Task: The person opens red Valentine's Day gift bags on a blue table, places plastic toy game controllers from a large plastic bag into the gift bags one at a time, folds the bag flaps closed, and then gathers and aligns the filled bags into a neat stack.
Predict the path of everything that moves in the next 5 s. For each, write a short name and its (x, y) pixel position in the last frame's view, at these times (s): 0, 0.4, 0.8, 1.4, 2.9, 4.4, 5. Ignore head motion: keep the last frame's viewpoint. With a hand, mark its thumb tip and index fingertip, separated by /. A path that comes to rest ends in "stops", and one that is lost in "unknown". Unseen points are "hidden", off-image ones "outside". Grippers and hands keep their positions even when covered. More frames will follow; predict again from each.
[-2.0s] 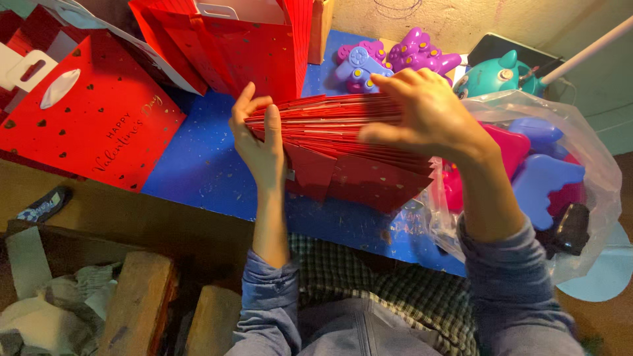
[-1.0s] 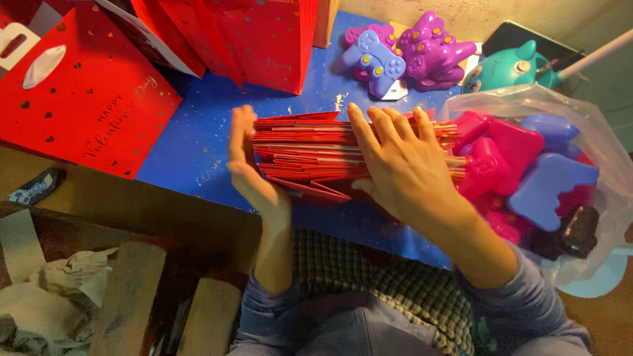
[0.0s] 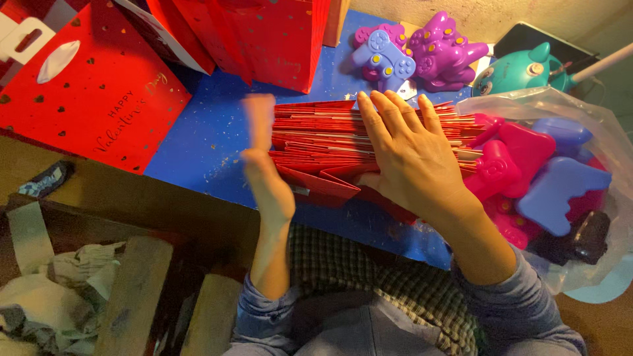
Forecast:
stack of folded red gift bags: (368, 150) (372, 151) (375, 151) (380, 154) (379, 153) (385, 159) (385, 158)
left hand: (251, 156)/(250, 99) (256, 161)/(261, 99) (262, 161)/(268, 104) (270, 170)/(256, 118) (288, 164)/(281, 164) (309, 178)/(299, 171) (292, 174)/(275, 170)
right hand: (359, 181)/(365, 94) (360, 183)/(367, 95) (365, 182)/(365, 95) (367, 163)/(355, 95) (364, 176)/(350, 96) (355, 192)/(346, 105) (357, 192)/(351, 103)

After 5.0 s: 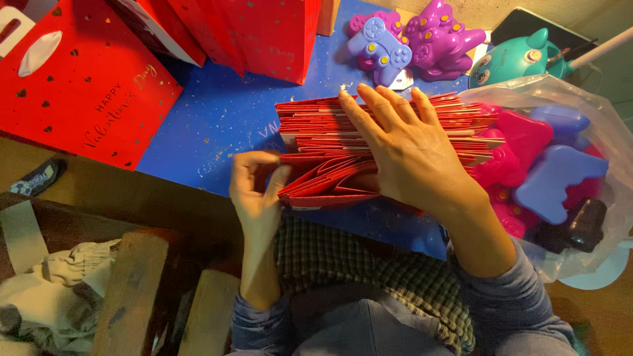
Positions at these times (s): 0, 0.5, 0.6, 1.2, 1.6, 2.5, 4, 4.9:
stack of folded red gift bags: (382, 148) (384, 150) (384, 151) (387, 171) (387, 157) stops
left hand: (288, 166)/(270, 163) (304, 235)/(329, 175) (326, 217)/(329, 174) (337, 199)/(344, 184) (341, 230)/(360, 214) (349, 188)/(331, 170) (359, 198)/(333, 183) (358, 193)/(327, 152)
right hand: (354, 183)/(347, 92) (356, 182)/(348, 93) (364, 184)/(350, 96) (395, 221)/(354, 113) (384, 164)/(365, 95) (375, 182)/(366, 91) (380, 203)/(359, 108) (372, 195)/(361, 101)

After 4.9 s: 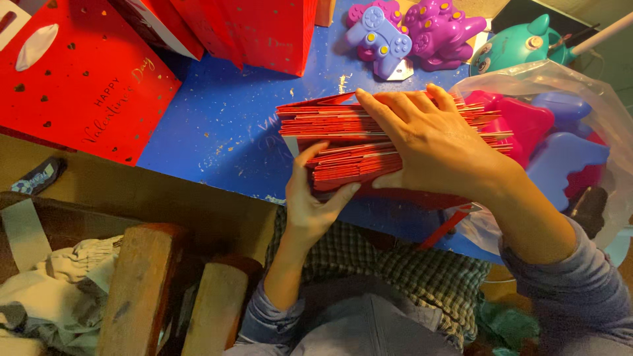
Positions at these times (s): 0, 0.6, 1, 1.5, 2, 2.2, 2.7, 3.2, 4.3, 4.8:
left hand: (360, 184)/(328, 143) (360, 186)/(342, 148) (348, 179)/(340, 160) (342, 180)/(313, 161) (341, 176)/(296, 148) (340, 177)/(306, 150) (339, 175)/(325, 144) (345, 179)/(318, 142) (353, 182)/(326, 157) (347, 173)/(325, 153)
right hand: (374, 185)/(362, 90) (374, 184)/(360, 89) (375, 185)/(360, 93) (374, 179)/(361, 92) (375, 179)/(360, 94) (374, 179)/(358, 92) (375, 178)/(359, 94) (377, 181)/(362, 99) (362, 187)/(351, 102) (367, 181)/(352, 96)

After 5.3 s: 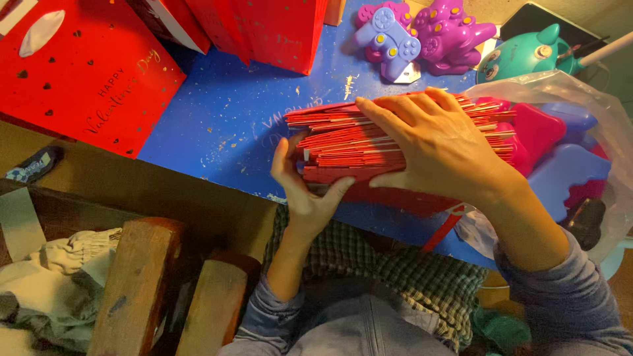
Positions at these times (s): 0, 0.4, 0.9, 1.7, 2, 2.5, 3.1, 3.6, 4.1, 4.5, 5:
left hand: (357, 179)/(292, 138) (347, 189)/(284, 132) (366, 182)/(298, 140) (298, 143)/(307, 125) (307, 140)/(315, 123) (303, 136)/(317, 134) (288, 137)/(279, 133) (300, 134)/(285, 131) (302, 133)/(301, 125) (307, 132)/(309, 123) (296, 128)/(302, 92)
right hand: (374, 185)/(362, 101) (376, 190)/(362, 101) (371, 189)/(361, 99) (372, 185)/(351, 104) (372, 186)/(355, 104) (373, 186)/(359, 104) (371, 186)/(359, 102) (371, 184)/(359, 98) (372, 181)/(354, 98) (370, 177)/(357, 88) (371, 178)/(356, 93)

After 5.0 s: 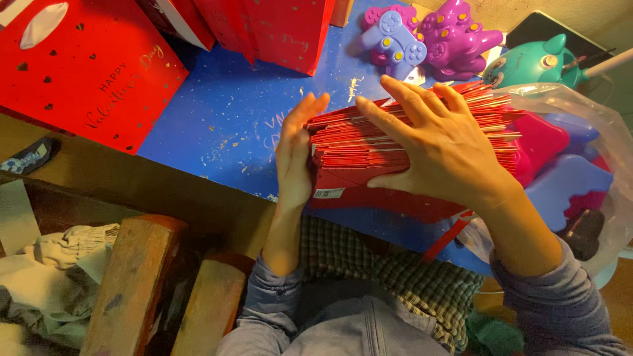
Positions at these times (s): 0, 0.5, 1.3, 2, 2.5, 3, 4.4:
stack of folded red gift bags: (408, 150) (405, 152) (405, 155) (386, 164) (381, 164) (349, 170) (404, 133)
left hand: (300, 131)/(306, 95) (301, 159)/(294, 92) (363, 181)/(312, 105) (406, 196)/(427, 98) (398, 188)/(415, 120) (365, 186)/(399, 139) (332, 122)/(328, 95)
right hand: (373, 185)/(362, 99) (373, 187)/(384, 84) (383, 194)/(405, 92) (601, 170)/(535, 106) (542, 168)/(478, 106) (535, 226)/(486, 149) (431, 198)/(547, 116)

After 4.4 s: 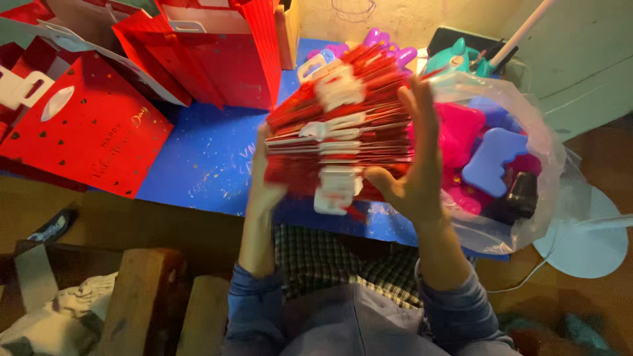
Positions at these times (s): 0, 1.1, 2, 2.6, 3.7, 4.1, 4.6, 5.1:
stack of folded red gift bags: (341, 133) (344, 126) (350, 132) (352, 131) (353, 136) (355, 137) (352, 128) (343, 111)
left hand: (290, 139)/(284, 119) (324, 159)/(269, 104) (328, 163)/(257, 117) (333, 171)/(279, 118) (335, 179)/(275, 112) (334, 180)/(279, 119) (335, 160)/(269, 112) (328, 143)/(274, 97)
right hand: (363, 175)/(426, 94) (377, 97)/(385, 55) (367, 103)/(371, 92) (369, 107)/(370, 91) (373, 111)/(367, 84) (376, 114)/(386, 81) (373, 92)/(374, 79) (323, 132)/(340, 49)

